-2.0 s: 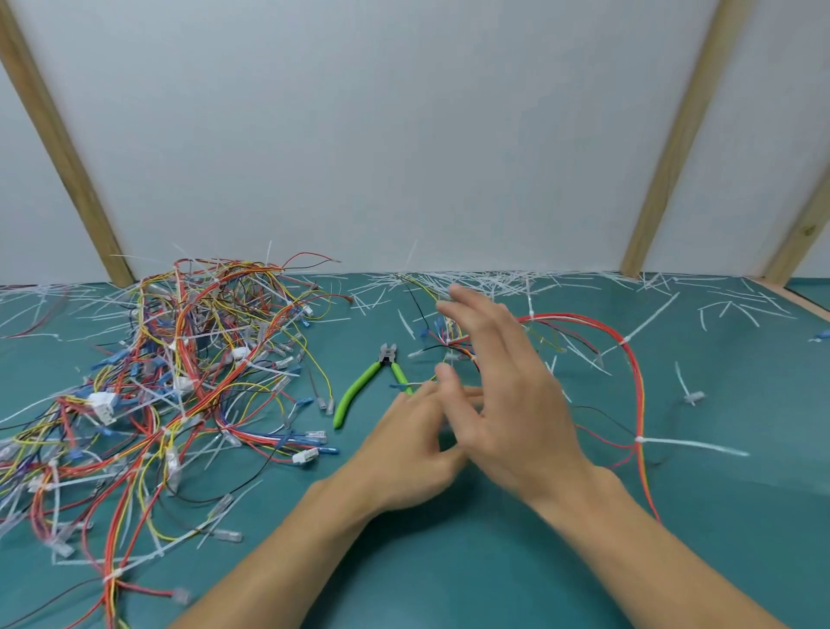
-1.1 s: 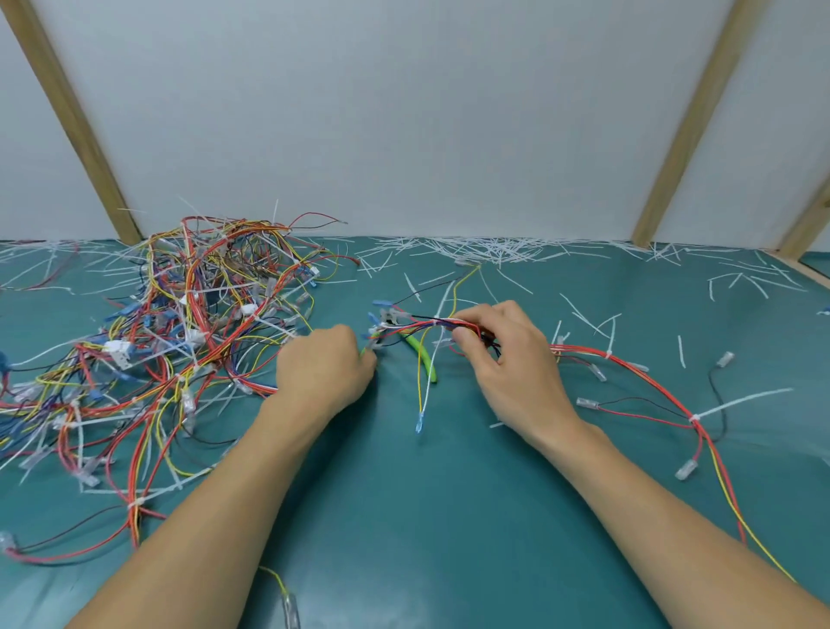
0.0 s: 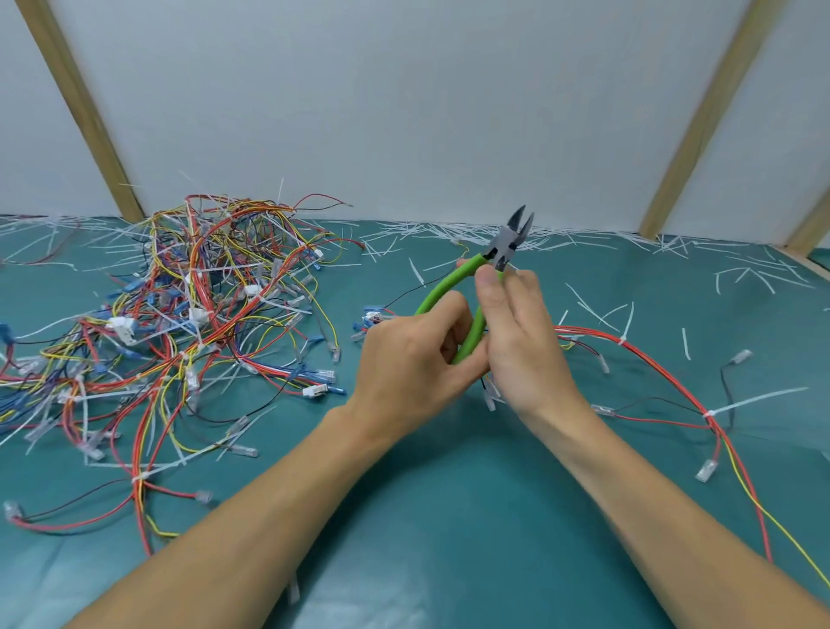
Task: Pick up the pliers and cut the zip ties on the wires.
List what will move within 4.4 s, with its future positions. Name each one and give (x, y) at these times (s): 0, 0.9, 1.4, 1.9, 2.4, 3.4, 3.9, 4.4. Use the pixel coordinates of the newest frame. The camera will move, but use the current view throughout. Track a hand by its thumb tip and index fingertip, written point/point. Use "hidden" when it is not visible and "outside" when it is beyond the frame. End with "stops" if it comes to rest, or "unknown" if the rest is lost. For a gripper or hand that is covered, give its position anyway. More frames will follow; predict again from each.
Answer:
green-handled cutting pliers: (480, 266) (527, 267) (493, 294) (508, 284) (505, 288) (498, 295) (452, 326) (448, 299)
red wire harness with zip ties: (590, 333) (592, 331) (578, 333) (585, 321) (590, 325) (463, 299) (529, 290) (531, 296)
left hand: (486, 330)/(455, 340) (414, 301)/(416, 315) (427, 328)/(426, 333) (447, 318)/(442, 306) (420, 304)/(424, 314) (412, 292)/(409, 319) (452, 306)/(463, 325) (437, 291)/(436, 310)
right hand: (480, 271)/(456, 288) (484, 282)/(495, 311) (465, 329)/(466, 321) (471, 319)/(487, 310) (467, 299)/(487, 294) (509, 264)/(480, 305) (473, 312)/(457, 316) (411, 348)/(452, 316)

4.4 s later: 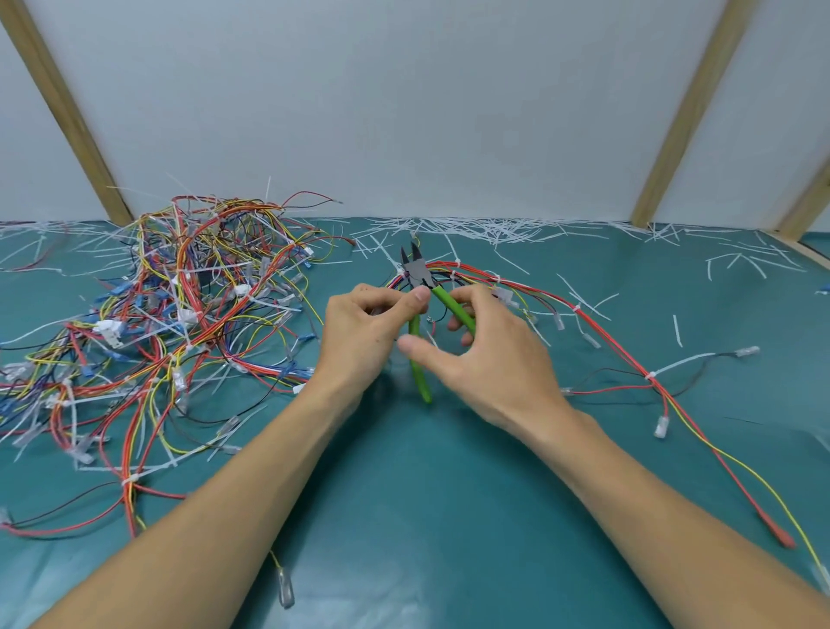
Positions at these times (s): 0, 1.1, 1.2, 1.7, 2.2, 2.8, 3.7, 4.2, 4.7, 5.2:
green-handled cutting pliers: (431, 291) (466, 289) (467, 292) (469, 291) (466, 292) (462, 293) (462, 297) (464, 299) (467, 301) (492, 264)
red wire harness with zip ties: (519, 287) (463, 301) (462, 305) (515, 288) (512, 288) (458, 312) (460, 315) (462, 287) stops
left hand: (425, 284)/(425, 304) (403, 289)/(405, 297) (403, 290)/(403, 292) (407, 292)/(404, 291) stops
right hand: (399, 343)/(441, 309) (469, 307)/(474, 276) (471, 310)/(475, 278) (478, 308)/(479, 272) (473, 312)/(475, 272) (470, 311)/(471, 278) (471, 314)/(470, 284) (460, 309)/(472, 282) (463, 309)/(472, 288) (486, 266)/(505, 283)

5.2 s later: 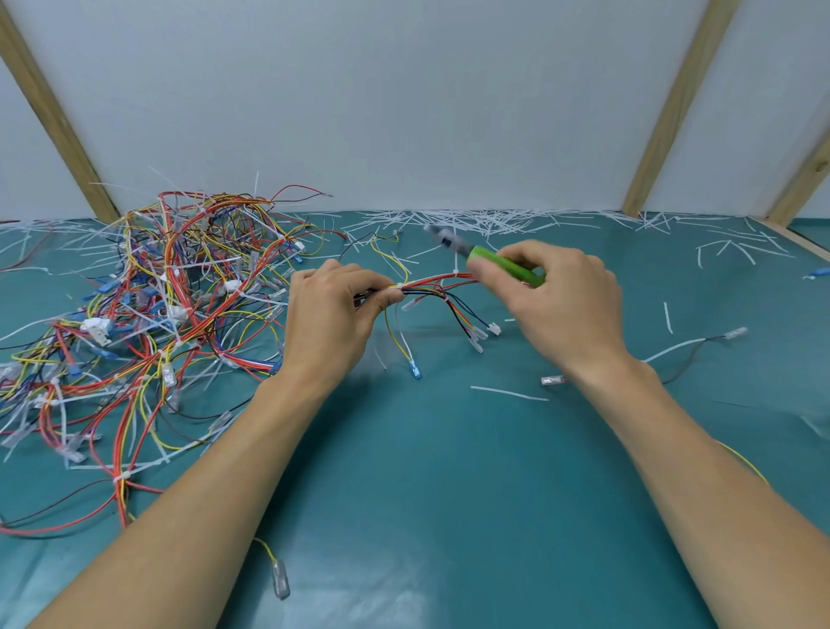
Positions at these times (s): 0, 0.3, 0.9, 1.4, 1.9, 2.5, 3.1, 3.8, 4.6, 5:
green-handled cutting pliers: (482, 254) (513, 226) (495, 252) (465, 258) (461, 274) (470, 293) (461, 291) stops
red wire harness with zip ties: (454, 276) (469, 272) (460, 279) (440, 290) (428, 297) (429, 299) (491, 298) (500, 300) stops
left hand: (402, 288)/(395, 290) (399, 280)/(400, 286) (377, 260)/(399, 295) (441, 294)/(436, 294) (412, 295)/(409, 300) (395, 291)/(402, 309) (396, 288)/(399, 291) stops
right hand: (476, 255)/(496, 273) (501, 229)/(509, 265) (472, 282)/(493, 272) (449, 288)/(480, 275) (441, 294)/(475, 279) (462, 310)/(481, 289) (455, 307)/(470, 282) (457, 307)/(468, 290) (457, 305)/(471, 296) (456, 307)/(471, 298)

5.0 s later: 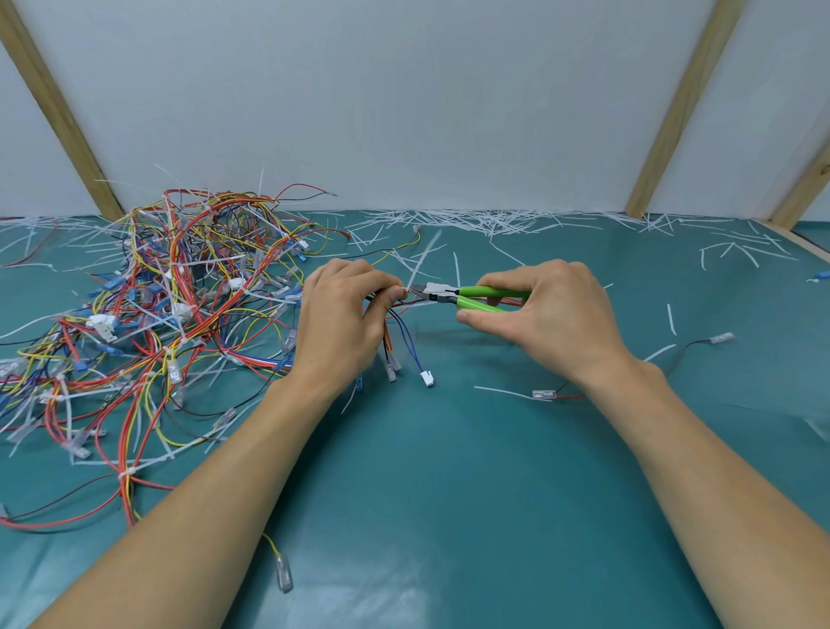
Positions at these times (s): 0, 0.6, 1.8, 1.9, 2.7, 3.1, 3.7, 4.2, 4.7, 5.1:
green-handled cutting pliers: (464, 297) (495, 261) (499, 257) (497, 255) (475, 271) (468, 278) (470, 294) stops
red wire harness with zip ties: (506, 302) (465, 294) (464, 296) (461, 294) (447, 302) (443, 301) (497, 297) stops
left hand: (398, 286)/(400, 290) (400, 287)/(402, 289) (399, 290)/(417, 282) (405, 293)/(420, 284) (441, 303)/(439, 327) (426, 300)/(425, 321) (411, 294)/(413, 296) stops
right hand: (461, 306)/(475, 298) (486, 263)/(504, 282) (488, 289)/(498, 278) (484, 289)/(497, 279) (458, 295)/(477, 283) (453, 299)/(475, 286) (456, 309)/(472, 284) (458, 311)/(469, 284) stops

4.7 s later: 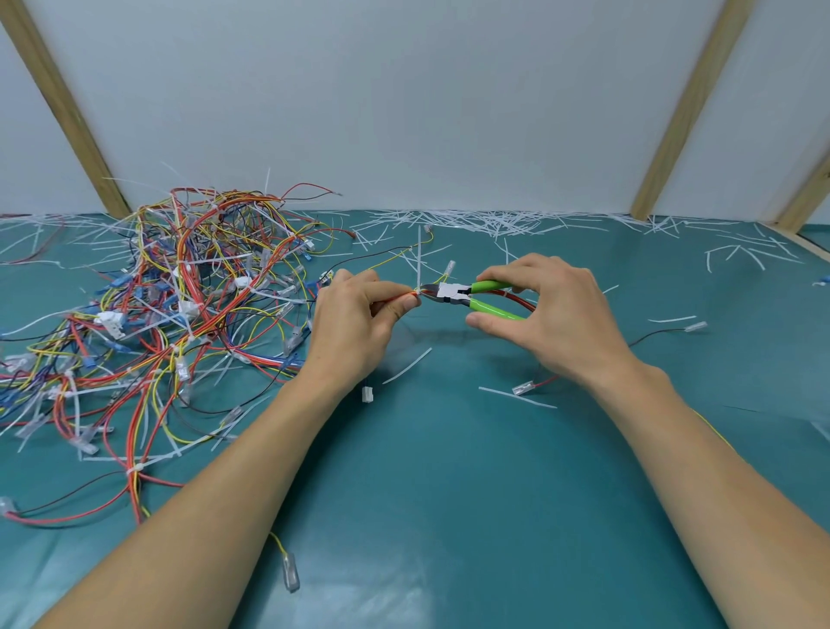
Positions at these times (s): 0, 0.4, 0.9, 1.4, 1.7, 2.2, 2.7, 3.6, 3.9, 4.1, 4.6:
green-handled cutting pliers: (476, 294) (473, 297) (472, 302) (471, 307) (460, 307) (471, 308) (470, 308) (473, 309) (473, 310) (471, 311) (475, 290)
red wire harness with zip ties: (511, 298) (509, 300) (516, 305) (426, 303) (426, 303) (426, 304) (425, 303) (429, 304) (429, 304) (466, 303) (443, 300)
left hand: (413, 292)/(417, 291) (418, 296)/(420, 294) (418, 299)/(421, 297) (419, 298)/(421, 302) stops
right hand: (465, 311)/(473, 283) (461, 312)/(469, 284) (464, 317)/(471, 297) (461, 313)/(479, 314) (466, 290)/(481, 278) (457, 318)/(480, 313) (457, 320)/(479, 308) (460, 315)/(476, 316) (461, 316)/(477, 318) (457, 318)/(469, 318) (461, 287)/(477, 312)

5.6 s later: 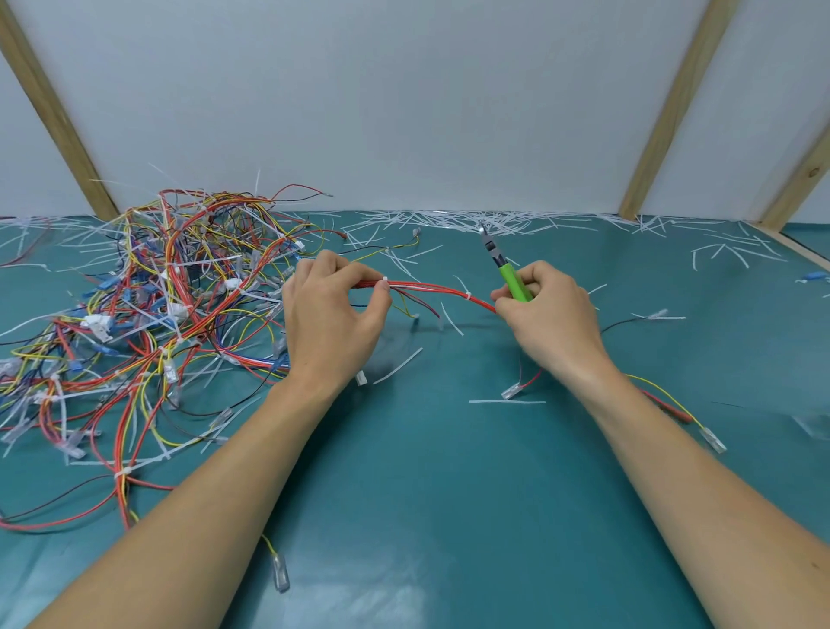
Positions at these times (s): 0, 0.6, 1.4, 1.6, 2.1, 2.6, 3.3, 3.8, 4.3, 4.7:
green-handled cutting pliers: (507, 270) (494, 278) (456, 288) (455, 288) (468, 283) (465, 304) (464, 303) (462, 315) stops
red wire harness with zip ties: (454, 292) (455, 299) (445, 315) (443, 315) (431, 299) (431, 313) (435, 316) (418, 315) (417, 314) (410, 311)
left hand: (383, 277)/(382, 280) (394, 287)/(399, 272) (442, 310)/(435, 353) (430, 313)/(431, 343) (407, 290)/(412, 311) (405, 313)/(411, 331) (411, 315)/(415, 318) (409, 313)/(409, 315) (408, 312)/(406, 315) (401, 305)/(401, 307)
right hand: (499, 294)/(505, 292) (486, 304)/(500, 300) (453, 313)/(469, 298) (450, 312)/(468, 299) (446, 299)/(476, 284) (449, 320)/(461, 291) (444, 315)/(465, 293) (447, 323)/(465, 304) stops

